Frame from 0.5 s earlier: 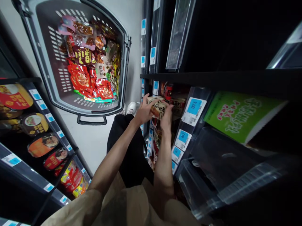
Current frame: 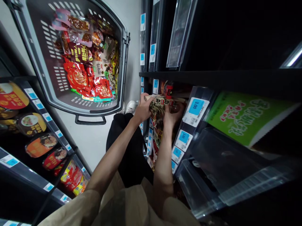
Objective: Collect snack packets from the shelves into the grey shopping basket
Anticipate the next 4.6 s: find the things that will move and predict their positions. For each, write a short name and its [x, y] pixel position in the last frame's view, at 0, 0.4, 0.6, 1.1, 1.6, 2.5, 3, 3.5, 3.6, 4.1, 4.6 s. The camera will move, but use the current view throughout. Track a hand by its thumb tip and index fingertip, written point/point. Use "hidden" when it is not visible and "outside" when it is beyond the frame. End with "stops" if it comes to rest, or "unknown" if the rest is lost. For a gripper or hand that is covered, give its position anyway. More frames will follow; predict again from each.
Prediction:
beige snack packets with black lettering: [162, 104] [160, 104] [161, 104] [164, 104] [166, 104] [169, 104] [169, 105] [167, 105] [167, 104] [166, 104] [171, 105]
right hand: [168, 103]/[177, 101] [156, 104]/[160, 103] [159, 105]/[161, 104] unknown

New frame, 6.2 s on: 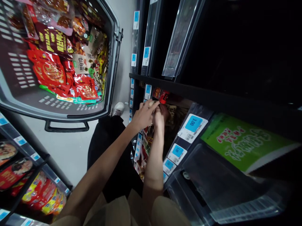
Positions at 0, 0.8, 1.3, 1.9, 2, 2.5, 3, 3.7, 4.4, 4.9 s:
beige snack packets with black lettering: [163, 111] [155, 108] [165, 111] stops
bunch of red snack packets: [49, 69] [49, 69] [49, 69] [44, 66] [39, 68] [35, 103] [26, 126] hidden hidden hidden
left hand: [149, 115]/[160, 102] [151, 112]/[153, 103] [80, 99]/[69, 89] [63, 85]/[41, 67] [52, 88]/[35, 69] [40, 114]/[33, 100] [45, 152]/[46, 125] unknown
right hand: [157, 107]/[156, 103] [162, 107]/[162, 105] unknown

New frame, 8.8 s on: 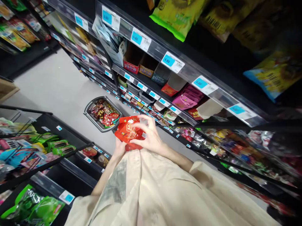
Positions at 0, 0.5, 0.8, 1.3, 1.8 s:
bunch of red snack packets: [130, 131] [139, 133] [135, 143] [136, 147] [146, 141]
left hand: [129, 137]/[125, 130] [132, 134]/[132, 120] [135, 138]/[136, 130] [136, 149]/[140, 137] [138, 149]/[150, 128]
right hand: [131, 141]/[131, 126] [137, 139]/[135, 130] [137, 147]/[132, 138] [136, 153]/[128, 142] [148, 140]/[140, 142]

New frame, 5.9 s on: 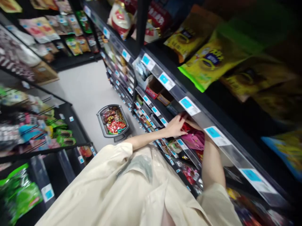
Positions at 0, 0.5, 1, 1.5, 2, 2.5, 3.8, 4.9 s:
bunch of red snack packets: [187, 126] [184, 124] [181, 124] stops
bunch of red snack packets: [116, 126] [116, 126] [116, 126] [116, 126] [116, 126] [118, 126] [118, 127] [112, 110]
left hand: [188, 134]/[187, 115] [187, 133]/[185, 116] [132, 142]/[134, 140] [107, 137]/[108, 136] [111, 133]/[110, 132] [117, 127]/[110, 127] unknown

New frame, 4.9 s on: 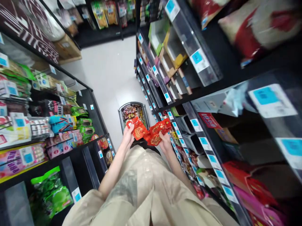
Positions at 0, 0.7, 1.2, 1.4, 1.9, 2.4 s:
bunch of red snack packets: [151, 132] [156, 168] [177, 182] [189, 201] outside outside
left hand: [134, 125]/[135, 122] [147, 161]/[148, 162] [175, 162]/[169, 152] [175, 159]/[168, 146] [182, 208]/[184, 214] unknown
right hand: [159, 132]/[159, 129] [158, 170]/[155, 159] [181, 190]/[177, 178] [197, 204]/[192, 192] outside outside

